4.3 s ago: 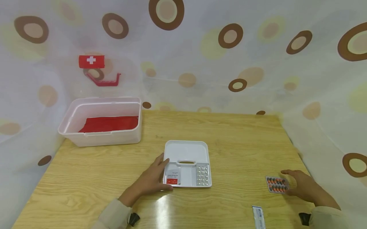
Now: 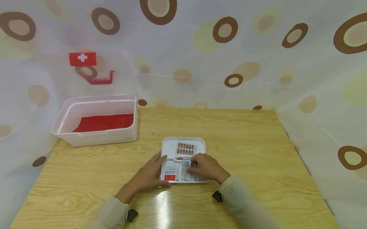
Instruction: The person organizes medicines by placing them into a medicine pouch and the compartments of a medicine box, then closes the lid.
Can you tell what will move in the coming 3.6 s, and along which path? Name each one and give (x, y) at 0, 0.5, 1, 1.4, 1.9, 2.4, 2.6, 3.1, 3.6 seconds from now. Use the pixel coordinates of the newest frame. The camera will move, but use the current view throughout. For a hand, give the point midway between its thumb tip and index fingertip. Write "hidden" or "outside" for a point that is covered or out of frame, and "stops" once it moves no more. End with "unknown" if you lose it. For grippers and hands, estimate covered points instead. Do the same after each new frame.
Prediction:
white compartment tray: (185, 160) (185, 160) (184, 162) (185, 163) (181, 158) (158, 122) (138, 111) (98, 108) (86, 113)
white and red medicine packet: (170, 173) (170, 173) (170, 173) (170, 173) (167, 173) (152, 141) (139, 129) (110, 121) (98, 123)
blister pack of orange and dark capsules: (186, 149) (186, 149) (186, 149) (186, 149) (181, 146) (152, 112) (131, 103) (89, 107) (75, 115)
narrow white and blue sachet: (186, 170) (185, 171) (185, 173) (185, 173) (181, 168) (165, 129) (148, 117) (112, 109) (99, 113)
left hand: (174, 167) (174, 167) (173, 167) (169, 147) (166, 142) (137, 118) (118, 114) (84, 123) (68, 128)
right hand: (194, 169) (194, 171) (198, 169) (214, 176) (205, 172) (189, 129) (169, 123) (122, 115) (111, 122)

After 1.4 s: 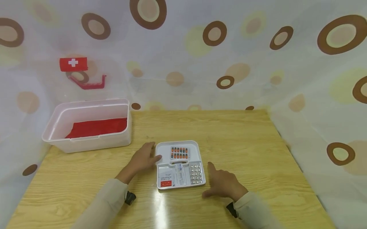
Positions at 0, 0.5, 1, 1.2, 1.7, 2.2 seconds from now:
white compartment tray: (180, 165) (176, 160) (152, 125) (131, 115) (91, 113) (78, 118)
white and red medicine packet: (166, 179) (162, 176) (146, 144) (132, 133) (103, 125) (90, 128)
blister pack of orange and dark capsules: (179, 153) (175, 148) (145, 115) (124, 107) (80, 112) (66, 120)
narrow white and blue sachet: (180, 175) (176, 170) (159, 132) (141, 120) (104, 113) (92, 117)
left hand: (163, 149) (160, 144) (130, 121) (111, 118) (76, 128) (59, 133)
right hand: (208, 177) (200, 173) (183, 131) (162, 126) (115, 119) (104, 126)

